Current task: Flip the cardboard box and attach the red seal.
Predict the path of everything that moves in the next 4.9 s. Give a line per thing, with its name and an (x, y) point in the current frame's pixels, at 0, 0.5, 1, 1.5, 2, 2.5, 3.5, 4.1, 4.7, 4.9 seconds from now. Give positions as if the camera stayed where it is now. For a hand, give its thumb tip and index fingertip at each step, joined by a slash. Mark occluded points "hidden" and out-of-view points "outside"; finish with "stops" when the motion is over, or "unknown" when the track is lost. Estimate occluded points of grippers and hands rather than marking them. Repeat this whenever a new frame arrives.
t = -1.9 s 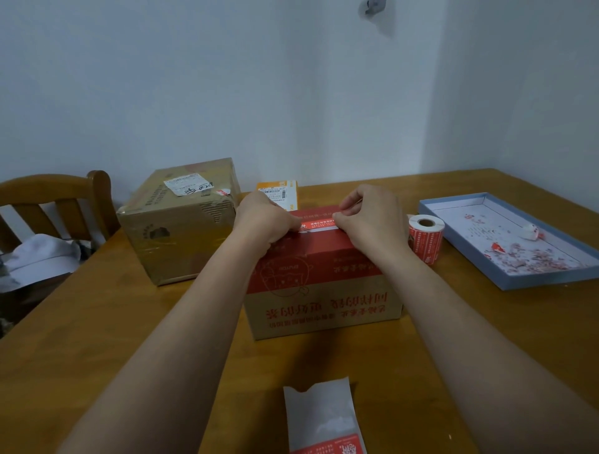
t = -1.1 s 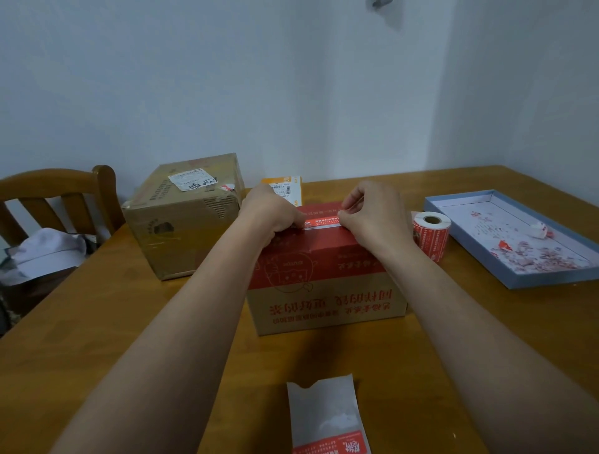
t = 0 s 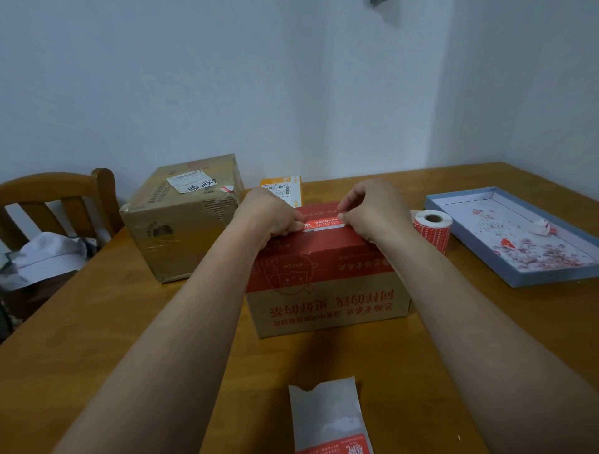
left hand: (303, 227)/(305, 221) (299, 217)/(318, 214) (297, 221)/(316, 213) (289, 224)/(311, 216) (285, 223)/(303, 223) (279, 230)/(309, 217) (284, 228)/(303, 224) (282, 206)/(285, 201) (311, 208)/(283, 205) (312, 209)/(283, 205)
right hand: (344, 213)/(338, 212) (343, 209)/(313, 214) (347, 216)/(322, 212) (352, 214)/(335, 214) (364, 214)/(346, 218) (337, 214)/(307, 215) (350, 200)/(354, 225) (354, 194)/(351, 196) (311, 211)/(358, 199) (314, 212)/(357, 202)

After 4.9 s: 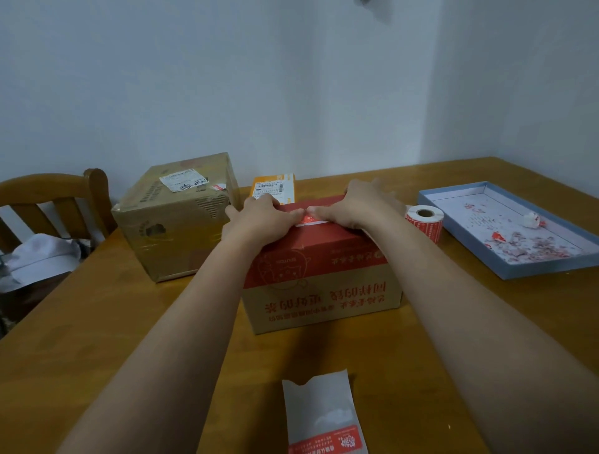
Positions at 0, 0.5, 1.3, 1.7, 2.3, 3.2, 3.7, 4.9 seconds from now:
red and brown cardboard box: (321, 269) (321, 269) (321, 269) (321, 269) (321, 269) (357, 251) (353, 276) (356, 224)
left hand: (304, 206)/(276, 202) (300, 206)/(277, 201) (311, 216)/(265, 208) (296, 218)/(268, 202) (307, 211)/(265, 203) (314, 234)/(306, 182) (291, 229)/(262, 231) (334, 204)/(325, 217)
right hand: (306, 209)/(349, 199) (326, 202)/(349, 192) (316, 214)/(356, 193) (345, 207)/(357, 186) (328, 204)/(368, 183) (411, 227)/(421, 186) (372, 228)/(398, 234) (387, 204)/(403, 193)

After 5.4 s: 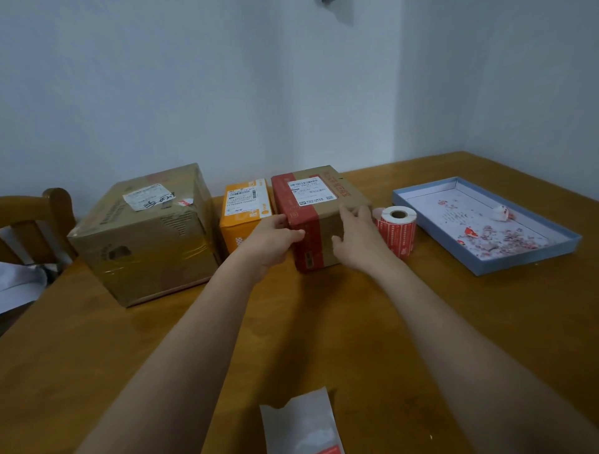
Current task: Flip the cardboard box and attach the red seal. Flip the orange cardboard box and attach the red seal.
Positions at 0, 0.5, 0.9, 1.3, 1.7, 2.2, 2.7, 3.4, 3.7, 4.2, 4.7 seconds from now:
red and brown cardboard box: (318, 215) (316, 204) (317, 199) stops
orange cardboard box: (246, 212) (246, 212) (250, 210) (250, 219) (255, 242) (274, 280) (278, 284) (283, 275) (286, 273) (298, 293) (298, 293)
left hand: (303, 230)/(292, 216) (259, 210)/(250, 192) (256, 214)/(243, 208) (251, 222)/(246, 216) (252, 225)/(255, 234) (240, 239)/(244, 243) (239, 231)/(239, 246) (229, 233)/(207, 247) (206, 228)/(214, 259) (237, 274)/(219, 277) (235, 321)/(227, 317)
right hand: (332, 235)/(341, 201) (323, 231)/(314, 203) (292, 239)/(278, 219) (278, 259)/(280, 221) (283, 247)/(295, 227) (316, 242)/(334, 250) (331, 237)/(346, 242) (332, 225)/(343, 236) (346, 214)/(343, 225) (361, 245)/(354, 239) (314, 365)/(319, 350)

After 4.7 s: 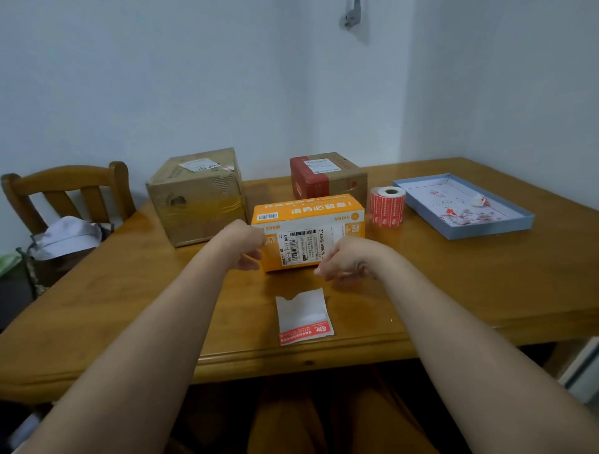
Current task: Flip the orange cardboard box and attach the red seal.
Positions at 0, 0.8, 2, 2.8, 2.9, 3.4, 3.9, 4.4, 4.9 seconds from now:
red seal sticker: (305, 332) (285, 245) (297, 167) (296, 170) stops
white backing paper sheet: (303, 316) (286, 231) (286, 164) (288, 170) (288, 171) (287, 170) (288, 171) (284, 172) (281, 173)
left hand: (263, 240)/(256, 241) (290, 184)/(279, 194) (287, 180)/(288, 185) (292, 186)/(294, 188) (292, 186)/(295, 188) (293, 187)/(296, 189) (294, 190)/(296, 187) (293, 188)/(296, 187) (292, 191)/(290, 186)
right hand: (316, 272)/(320, 269) (303, 206)/(302, 207) (296, 175)/(295, 173) (293, 184)/(296, 180) (293, 184)/(296, 181) (297, 182)/(296, 183) (299, 182)/(298, 184) (303, 178)/(301, 182) (304, 178)/(302, 183)

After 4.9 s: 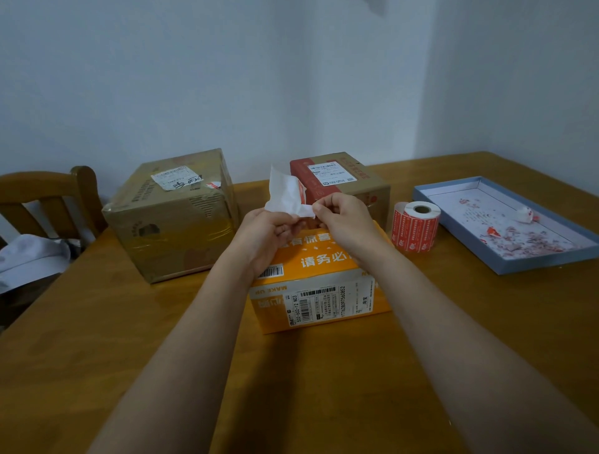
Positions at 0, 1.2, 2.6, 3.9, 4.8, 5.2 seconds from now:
red seal sticker: (304, 200) (297, 188) (307, 210) (315, 206) (300, 198) (309, 197)
white backing paper sheet: (284, 193) (277, 187) (287, 196) (292, 198) (283, 182) (289, 181)
left hand: (299, 220)/(296, 211) (297, 209)/(302, 205) (293, 220)/(294, 223) (288, 217)/(288, 217) (289, 199)/(297, 207) (297, 201)/(304, 209)
right hand: (315, 201)/(312, 208) (309, 201)/(301, 203) (314, 212)/(311, 217) (323, 205)/(322, 200) (302, 207)/(308, 205) (301, 206)/(307, 204)

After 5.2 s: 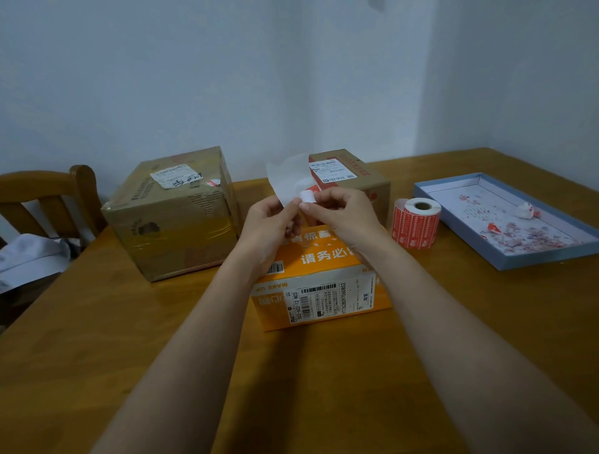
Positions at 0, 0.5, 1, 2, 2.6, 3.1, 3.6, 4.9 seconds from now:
red seal sticker: (309, 194) (312, 194) (316, 191) (325, 189) (327, 189) (332, 188) (336, 186) (318, 175)
white backing paper sheet: (289, 178) (287, 183) (291, 184) (292, 184) (291, 182) (286, 184) (285, 192) hidden
left hand: (296, 198)/(304, 206) (301, 206)/(305, 210) (301, 207)/(305, 211) (298, 207)/(301, 208) (293, 207)/(296, 208) (288, 205)/(290, 207) (282, 204)/(288, 196) (261, 211)/(275, 186)
right hand: (301, 203)/(307, 201) (312, 197)/(315, 204) (319, 194)/(319, 202) (333, 186)/(331, 193) (337, 186)/(333, 190) (345, 184)/(342, 185) (352, 185)/(345, 186) (322, 175)/(325, 179)

